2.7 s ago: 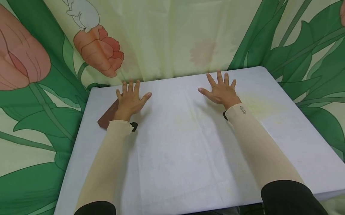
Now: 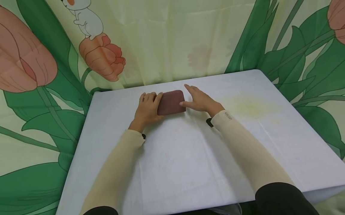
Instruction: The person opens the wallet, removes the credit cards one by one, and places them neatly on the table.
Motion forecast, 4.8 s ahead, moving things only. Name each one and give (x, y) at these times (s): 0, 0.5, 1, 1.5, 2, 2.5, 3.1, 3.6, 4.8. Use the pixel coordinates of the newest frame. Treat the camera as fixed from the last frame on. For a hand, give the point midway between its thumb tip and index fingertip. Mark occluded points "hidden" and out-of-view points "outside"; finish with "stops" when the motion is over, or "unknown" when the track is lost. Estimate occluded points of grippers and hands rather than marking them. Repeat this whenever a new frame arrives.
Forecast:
maroon zippered wallet: (165, 103) (173, 107) (175, 109) stops
left hand: (165, 104) (173, 106) (165, 103) (162, 115) (159, 119) (153, 115) (152, 108) (162, 103) (175, 101)
right hand: (184, 94) (182, 103) (186, 106) (188, 106) (189, 106) (187, 107) (188, 109) (188, 109) (175, 108)

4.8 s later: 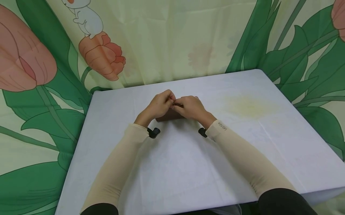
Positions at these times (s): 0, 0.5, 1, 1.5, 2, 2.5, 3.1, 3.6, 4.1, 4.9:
left hand: (175, 101) (172, 102) (174, 107) (173, 107) (173, 106) (173, 106) (174, 105) (175, 104) (181, 104) (194, 110)
right hand: (176, 108) (177, 106) (179, 105) (190, 105) (201, 103) (205, 106) (204, 106) (202, 103) stops

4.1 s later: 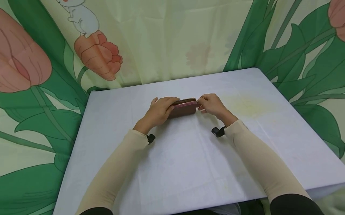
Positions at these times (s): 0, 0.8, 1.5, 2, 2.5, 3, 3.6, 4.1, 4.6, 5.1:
left hand: (179, 103) (192, 109) (192, 110) (182, 108) (171, 104) (171, 106) (171, 109) stops
right hand: (200, 102) (199, 103) (201, 109) (200, 110) (198, 100) (184, 107) (182, 112) (182, 112) (184, 117) (182, 121)

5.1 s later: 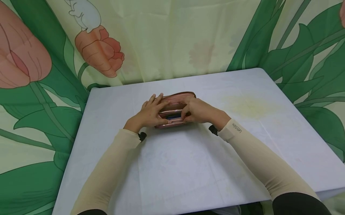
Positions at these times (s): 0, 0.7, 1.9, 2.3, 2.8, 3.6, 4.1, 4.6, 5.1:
pale lavender card: hidden hidden (176, 112) (185, 96) (216, 83) (217, 93) stops
right hand: (185, 121) (183, 119) (182, 111) (189, 94) (222, 81) (223, 91) (223, 91) (221, 88) (205, 80)

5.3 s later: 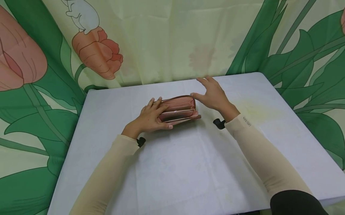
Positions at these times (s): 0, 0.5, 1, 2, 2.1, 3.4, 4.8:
gold card with black stripe: hidden hidden hidden hidden hidden (183, 108) (234, 93)
right hand: (197, 86) (181, 102) (179, 120) (177, 125) (178, 126) (183, 102) (242, 89)

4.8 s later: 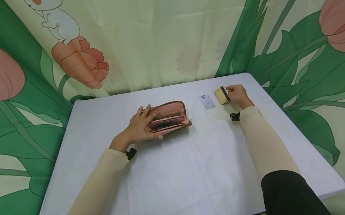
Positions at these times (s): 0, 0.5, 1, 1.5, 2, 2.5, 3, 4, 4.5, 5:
dark red card: hidden hidden hidden hidden hidden hidden hidden hidden (161, 125) (170, 112)
right hand: (230, 91) (230, 92) (228, 91) (221, 84) (196, 83) (167, 112) (168, 126) (171, 124) (172, 122) (177, 109)

